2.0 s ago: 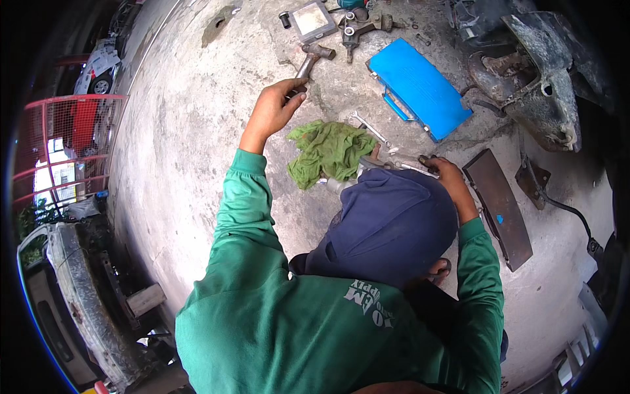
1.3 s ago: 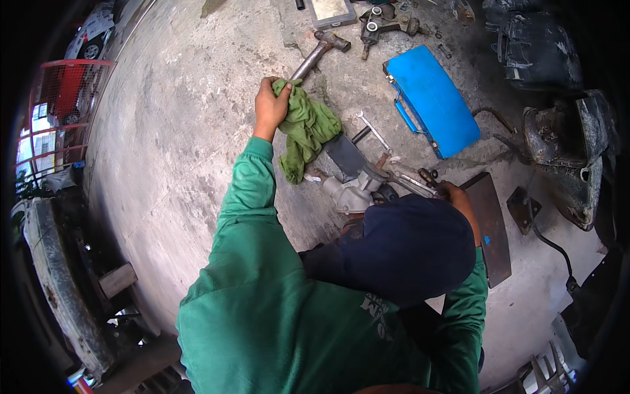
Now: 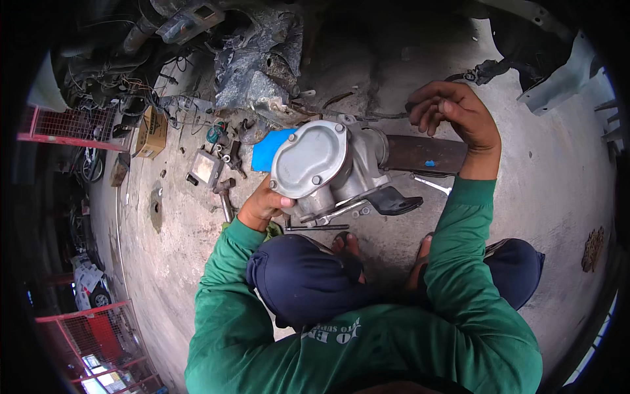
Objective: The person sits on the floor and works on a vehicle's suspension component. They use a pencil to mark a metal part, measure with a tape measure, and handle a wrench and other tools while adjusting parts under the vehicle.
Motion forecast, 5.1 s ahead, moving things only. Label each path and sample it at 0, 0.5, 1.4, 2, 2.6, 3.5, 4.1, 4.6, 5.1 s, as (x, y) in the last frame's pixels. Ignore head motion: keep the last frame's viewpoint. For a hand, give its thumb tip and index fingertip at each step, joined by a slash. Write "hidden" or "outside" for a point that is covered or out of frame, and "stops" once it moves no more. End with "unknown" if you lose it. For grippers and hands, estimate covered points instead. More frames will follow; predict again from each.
silver gearbox with dark mounting bracket: (330, 167) (352, 79) (436, 93) (386, 48) (381, 61) (394, 54) (358, 56) (375, 63) (363, 69)
left hand: (288, 202)/(302, 154) (315, 156)/(321, 90) (410, 126)/(414, 83) (364, 72)/(354, 56) (363, 61)/(384, 55) (378, 64)/(387, 54) (342, 61)/(356, 54) (352, 64)/(365, 59) (342, 66)/(351, 63)
right hand: (441, 108)/(414, 107) (518, 135)/(444, 75) (493, 74)/(469, 58) (460, 32)/(442, 31) (433, 24)/(423, 28) (406, 24)/(393, 32) (375, 55)/(368, 43) (388, 66)/(377, 54) (367, 74)/(363, 58)

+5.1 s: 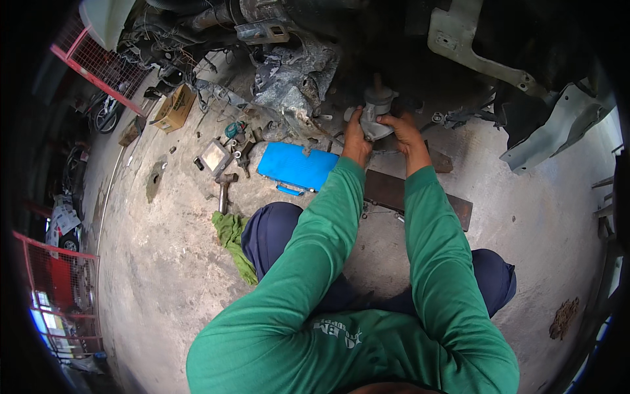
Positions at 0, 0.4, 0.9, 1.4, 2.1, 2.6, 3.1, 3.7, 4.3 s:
left hand: (359, 106)/(368, 106) (364, 102)/(373, 102) (364, 112)/(380, 109) (363, 109)/(369, 110) (361, 106)/(365, 104) (362, 106)/(367, 105) (361, 104)/(367, 103) (363, 105)/(364, 106) (360, 104)/(371, 101)

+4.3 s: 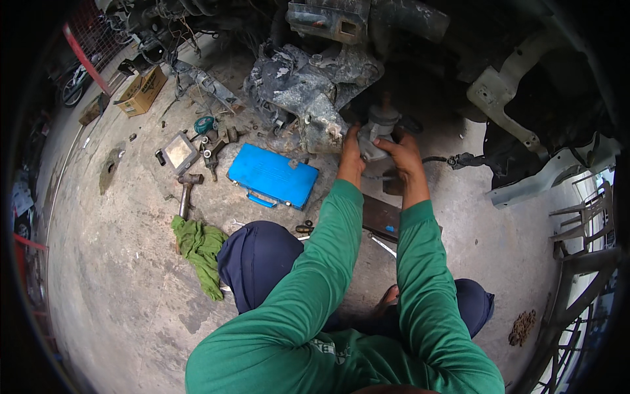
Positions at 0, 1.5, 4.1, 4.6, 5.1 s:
left hand: (355, 121)/(363, 120) (362, 123)/(361, 122) (356, 124)/(349, 127) (356, 126)/(350, 130) (353, 120)/(348, 122)

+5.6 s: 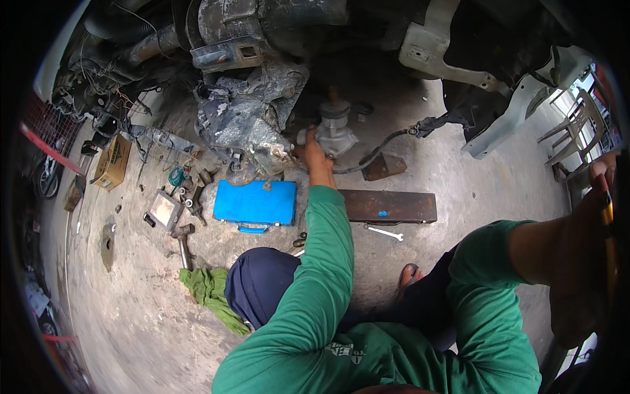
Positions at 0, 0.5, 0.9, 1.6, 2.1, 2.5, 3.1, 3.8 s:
yellow pencil: (608, 231) (609, 254) (610, 239) (599, 263) (605, 255) (617, 240) (616, 232) (616, 233)

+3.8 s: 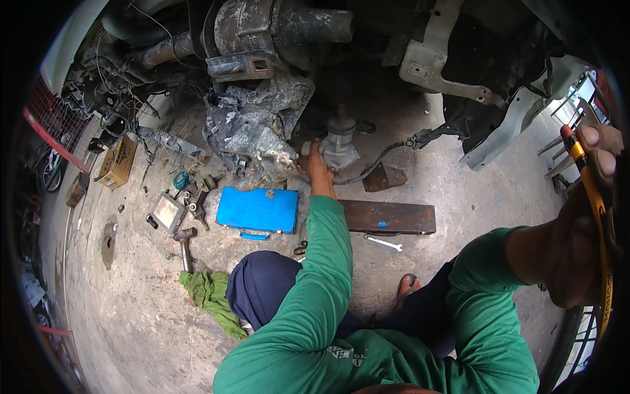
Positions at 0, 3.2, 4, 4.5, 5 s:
yellow pencil: (601, 227) (312, 124) (312, 124) (312, 123) (353, 166)
right hand: (566, 211)/(577, 203) (306, 152)/(313, 130) (306, 152)/(313, 131) (306, 149)/(313, 130) (349, 172)/(351, 161)

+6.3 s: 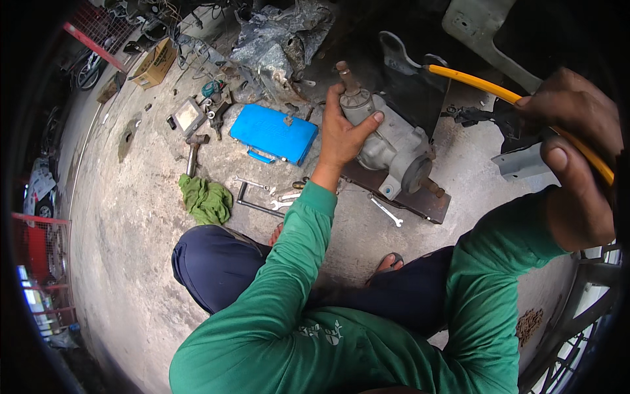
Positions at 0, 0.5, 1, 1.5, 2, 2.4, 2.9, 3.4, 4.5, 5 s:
silver gearbox with dark mounting bracket: (389, 143) (326, 212) (264, 237) (261, 251) (254, 255) (245, 259) (235, 259) stops
yellow pencil: (532, 106) (359, 147) (295, 168) (269, 178) (306, 174) (300, 163) (311, 245) (300, 260) stops
black and yellow screwdriver: (295, 185) (295, 185) (295, 185) (295, 185) (307, 180) (281, 183) (296, 248) (287, 257) stops
left hand: (383, 116)/(357, 86) (324, 200)/(315, 170) (260, 235)/(250, 221) (254, 245)/(246, 229) (248, 244)/(242, 229) (241, 248)/(233, 232) (256, 243)/(257, 253) (265, 261)/(272, 257) (266, 248)/(271, 247) (266, 246)/(271, 247)

